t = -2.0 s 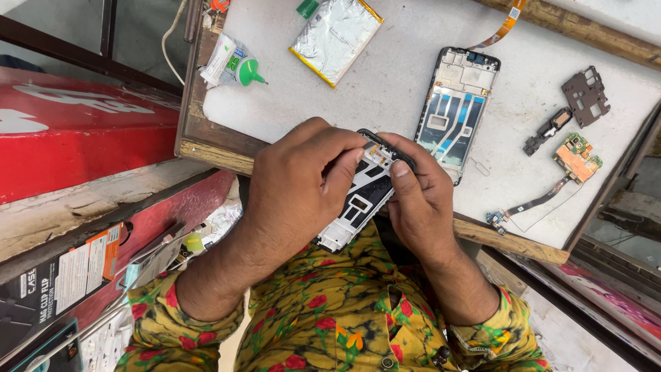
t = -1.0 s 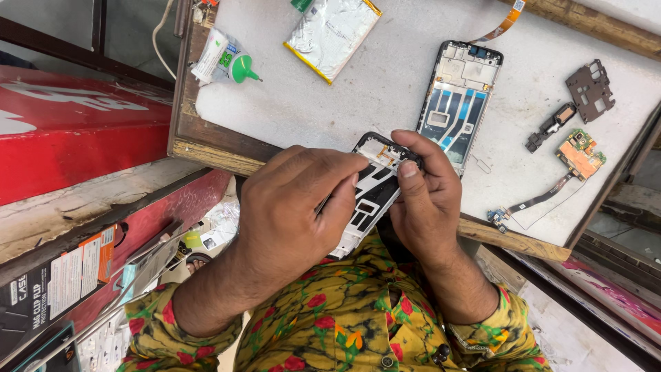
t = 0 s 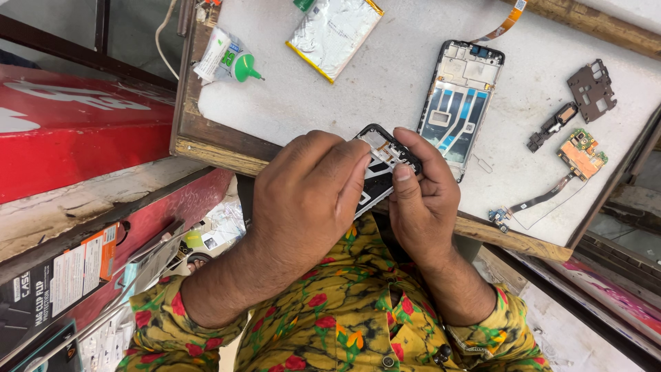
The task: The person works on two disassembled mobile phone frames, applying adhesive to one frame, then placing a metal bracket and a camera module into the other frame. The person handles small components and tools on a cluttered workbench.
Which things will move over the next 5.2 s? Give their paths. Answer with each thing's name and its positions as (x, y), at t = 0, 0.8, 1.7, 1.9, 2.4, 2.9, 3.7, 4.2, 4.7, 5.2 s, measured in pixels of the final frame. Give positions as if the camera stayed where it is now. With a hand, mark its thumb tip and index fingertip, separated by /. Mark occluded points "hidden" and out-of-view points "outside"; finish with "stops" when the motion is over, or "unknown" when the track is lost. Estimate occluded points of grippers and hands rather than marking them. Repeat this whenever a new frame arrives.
left hand: (365, 163)/(362, 146) (359, 162)/(355, 151) (356, 149)/(356, 136) (355, 151)/(354, 139) (359, 149)/(358, 138) (368, 162)/(355, 151) (363, 162)/(346, 153) (348, 156)/(344, 145) (360, 159)/(353, 147) (360, 157)/(351, 149)
right hand: (401, 169)/(399, 135) (389, 173)/(390, 141) (389, 174)/(390, 141) (389, 171)/(392, 139) (390, 173)/(392, 141) (386, 174)/(390, 142) stops

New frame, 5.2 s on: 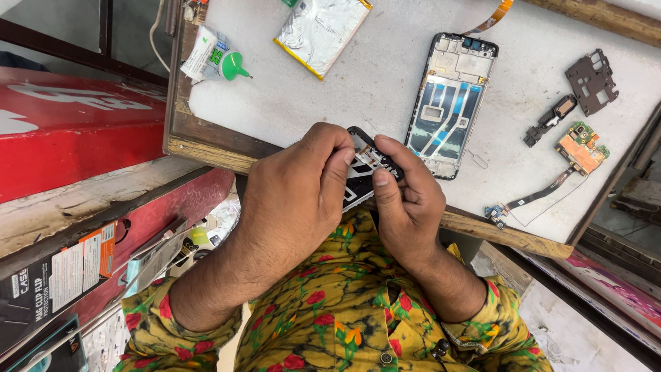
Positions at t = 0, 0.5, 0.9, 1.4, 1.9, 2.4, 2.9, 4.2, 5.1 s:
phone frame with black pads: (352, 185) (355, 185) (365, 178) (371, 165) (367, 170) (350, 189) (376, 149) (409, 98) (406, 104)
left hand: (351, 154)/(342, 147) (353, 152)/(346, 143) (362, 162)/(353, 148) (368, 157)/(356, 142) (367, 163)/(360, 149) (328, 94)/(324, 89) (312, 181)/(329, 133) (345, 162)/(340, 148) (344, 169)/(349, 145)
right hand: (379, 174)/(383, 142) (379, 172)/(383, 140) (378, 173)/(381, 140) (378, 171)/(384, 139) (383, 166)/(386, 133) (410, 163)/(414, 134) (438, 171)/(461, 119) (386, 168)/(397, 148) (378, 169)/(388, 150)

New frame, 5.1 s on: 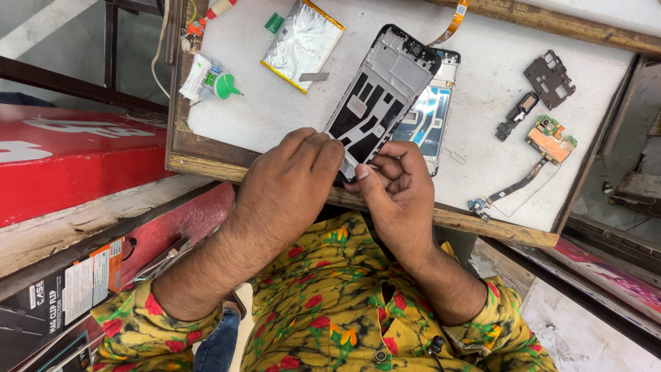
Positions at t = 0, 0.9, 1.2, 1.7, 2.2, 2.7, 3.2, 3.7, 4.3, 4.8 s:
phone frame with black pads: (380, 104) (377, 101) (365, 100) (340, 77) stops
tiny dark phone component: hidden hidden hidden hidden (398, 179) (411, 193) (415, 173) (423, 162) stops
left hand: (330, 170)/(332, 147) (325, 162)/(325, 146) (314, 158)/(310, 146) (341, 169)/(339, 160) (394, 199)/(402, 177) (405, 203)/(401, 192) (403, 171)/(393, 171) (414, 157)/(402, 159) stops
right hand: (364, 169)/(372, 150) (365, 165)/(373, 147) (365, 161)/(371, 138) (382, 187)/(376, 156) (412, 191)/(401, 180) (420, 209)/(419, 195) (461, 183)/(460, 168) (441, 186)/(436, 167) (436, 189)/(428, 167) (433, 189)/(427, 165)

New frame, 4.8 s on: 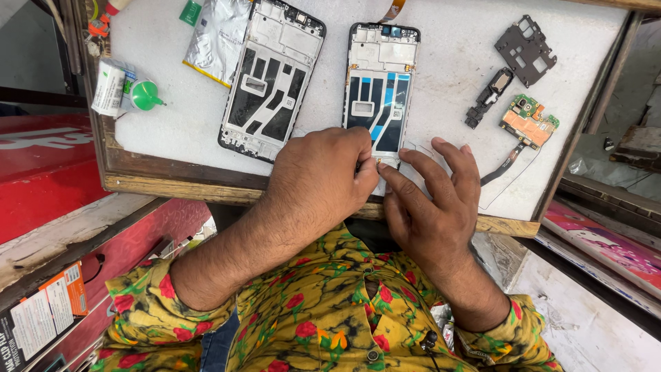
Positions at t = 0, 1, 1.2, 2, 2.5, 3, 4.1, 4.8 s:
left hand: (371, 163)/(357, 162) (346, 182)/(358, 153) (345, 191)/(365, 158) (342, 192)/(364, 160) (349, 189)/(366, 158) (345, 188)/(363, 159) (344, 186)/(360, 152) (335, 202)/(345, 171)
right hand: (395, 190)/(384, 168) (393, 187)/(385, 164) (391, 187)/(383, 165) (390, 185)/(384, 168) (391, 186)/(384, 166) (385, 188)/(381, 170) (391, 188)/(384, 167) (378, 192)/(367, 167)

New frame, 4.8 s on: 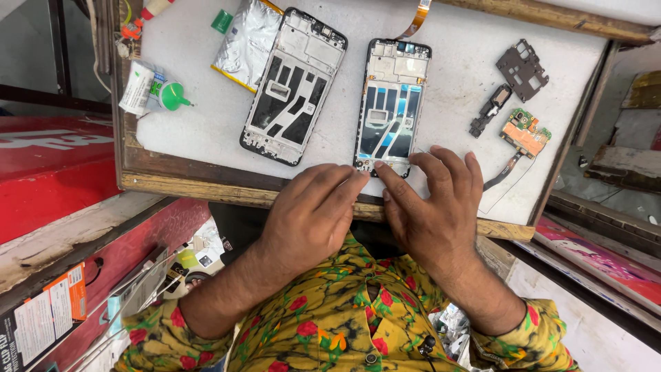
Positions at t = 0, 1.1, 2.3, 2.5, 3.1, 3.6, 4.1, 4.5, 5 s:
red and white screwdriver: hidden (155, 7) (344, 173) (348, 168) (351, 167) (351, 171) (337, 171) (342, 175) (324, 182)
left hand: (349, 199)/(363, 169) (143, 95)/(132, 64) (362, 178)/(361, 157) (366, 173)/(361, 153) (367, 170)/(363, 152) (369, 172)/(364, 152) (359, 170)/(349, 156) (363, 176)/(355, 156) (331, 183)/(333, 163)
right hand: (387, 192)/(380, 167) (370, 197)/(376, 168) (378, 190)/(385, 188) (377, 190)/(387, 191) (378, 191)/(386, 192) (378, 193)/(385, 192) (377, 190)/(379, 171) (374, 190)/(376, 164) (407, 257)/(406, 260)

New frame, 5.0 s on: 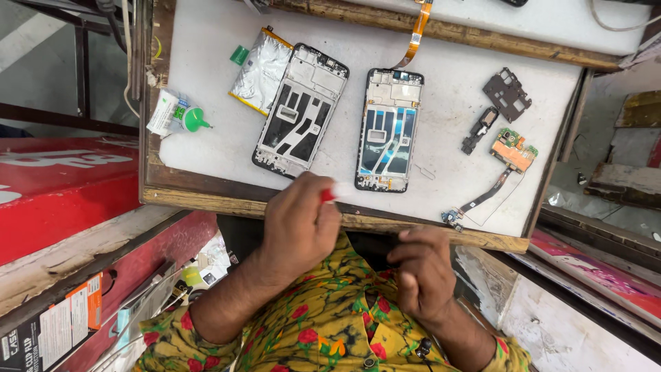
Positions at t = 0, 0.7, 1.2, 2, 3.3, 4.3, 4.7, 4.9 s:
phone frame with black pads: (301, 112) (301, 112) (301, 112) (301, 112) (322, 164) (322, 171) stops
red and white screwdriver: (324, 195) (364, 196) (245, 145) (194, 62) stops
left hand: (331, 197)/(333, 179) (360, 208)/(363, 176) (243, 155)/(238, 116) (258, 118)/(252, 95) (313, 127)/(314, 98) (316, 123)/(321, 106) (318, 116)/(322, 110) (317, 114)/(319, 109)
right hand: (403, 267)/(402, 270) outside outside (378, 233)/(369, 223) (369, 256)/(366, 249) (334, 233)/(329, 212) stops

